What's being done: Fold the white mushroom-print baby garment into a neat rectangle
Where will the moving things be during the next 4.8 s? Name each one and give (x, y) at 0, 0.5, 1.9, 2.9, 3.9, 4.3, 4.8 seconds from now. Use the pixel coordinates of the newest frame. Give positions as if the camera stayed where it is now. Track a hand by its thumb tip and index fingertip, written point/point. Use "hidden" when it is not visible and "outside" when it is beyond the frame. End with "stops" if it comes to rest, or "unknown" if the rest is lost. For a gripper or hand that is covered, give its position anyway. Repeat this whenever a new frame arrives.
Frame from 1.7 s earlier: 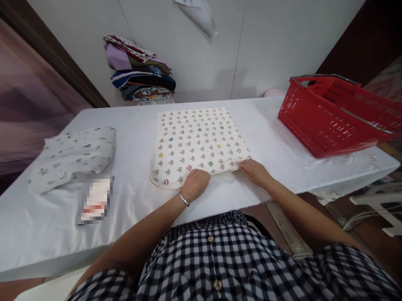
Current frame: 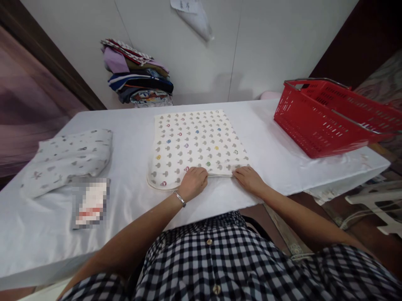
white mushroom-print baby garment: (196, 145) (196, 144) (194, 139) (199, 148) (199, 149) (202, 149) (201, 153)
left hand: (206, 177)/(207, 178) (204, 177)/(206, 179) (201, 157)/(203, 161) (204, 184)/(209, 184) (204, 184)/(209, 183) (205, 186)/(210, 180) (194, 185)/(197, 183)
right hand: (237, 177)/(233, 174) (242, 170)/(236, 167) (248, 155)/(242, 152) (253, 177)/(244, 177) (254, 174)/(246, 175) (239, 179)/(229, 176) (209, 184)/(202, 182)

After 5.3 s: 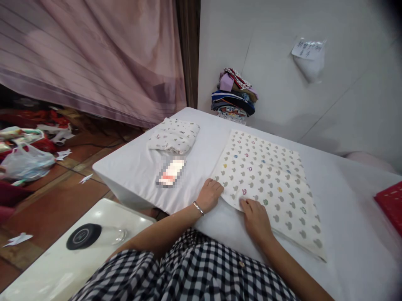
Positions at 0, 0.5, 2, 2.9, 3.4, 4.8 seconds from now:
left hand: (218, 190)/(222, 192) (214, 185)/(208, 175) (217, 183)/(214, 181) stops
right hand: (249, 211)/(239, 201) (229, 198)/(225, 190) (220, 184)/(219, 186) (218, 186)/(217, 187) stops

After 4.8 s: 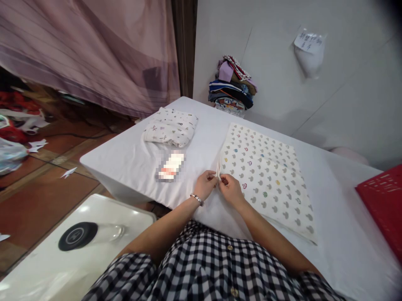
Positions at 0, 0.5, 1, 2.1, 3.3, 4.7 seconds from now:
white mushroom-print baby garment: (264, 175) (264, 174) (264, 176) (260, 174) (253, 171) (306, 71)
left hand: (217, 178)/(216, 175) (221, 178)/(216, 175) (216, 179)/(215, 173) (211, 179)/(211, 171) (213, 175)/(207, 169) (287, 2)/outside
right hand: (220, 181)/(218, 180) (221, 182)/(218, 179) (221, 184)/(219, 182) (256, 217)/(251, 208) (310, 225)/(306, 223) outside

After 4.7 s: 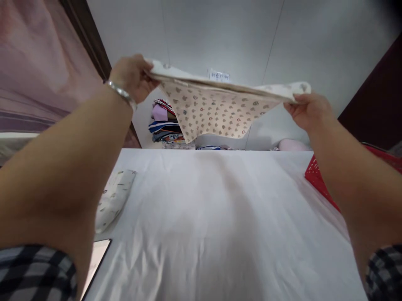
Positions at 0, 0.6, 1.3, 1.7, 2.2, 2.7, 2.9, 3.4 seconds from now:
white mushroom-print baby garment: (217, 105) (218, 191) (224, 204) (222, 204) (222, 204) (222, 204) (222, 204) (222, 200)
left hand: (152, 65)/(147, 51) (168, 238)/(161, 224) (169, 268)/(160, 244) (165, 272)/(162, 245) (187, 251)/(181, 230) (175, 186)/(176, 184) (175, 174)/(176, 175) (178, 168)/(175, 167)
right hand: (296, 95)/(292, 95) (280, 236)/(277, 224) unknown

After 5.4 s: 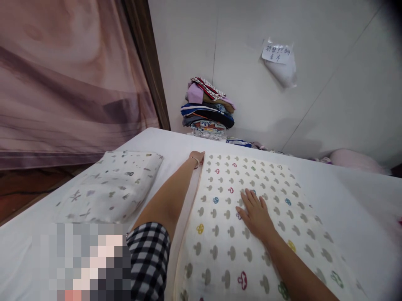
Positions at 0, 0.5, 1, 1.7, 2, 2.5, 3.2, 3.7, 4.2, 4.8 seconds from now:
white mushroom-print baby garment: (252, 212) (254, 213) (252, 218) (252, 218) (252, 218) (252, 218) (260, 225) (261, 228) stops
left hand: (205, 153)/(204, 158) (205, 163)/(203, 162) (211, 171)/(208, 165) (218, 222)/(214, 200) (218, 229)/(213, 204) (205, 250)/(200, 224) (192, 279)/(182, 255) (191, 278)/(183, 278) (192, 260)/(183, 255) (180, 273)/(179, 253)

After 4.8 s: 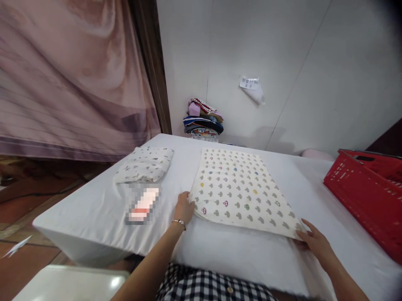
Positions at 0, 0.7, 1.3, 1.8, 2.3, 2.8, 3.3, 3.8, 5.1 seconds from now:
left hand: (191, 202)/(190, 194) (193, 204)/(188, 196) (193, 203)/(188, 198) (195, 204)/(190, 199) (194, 205)/(190, 199) (195, 204)/(190, 199) (195, 203)/(190, 199) (194, 203)/(190, 199) (154, 204)/(139, 196)
right hand: (295, 229)/(300, 220) (231, 224)/(229, 211) (204, 209)/(202, 209) (196, 210)/(196, 211) (197, 208)/(196, 212) (196, 210)/(196, 213) (198, 208)/(197, 211) (195, 211)/(195, 213) (196, 214)/(195, 212)

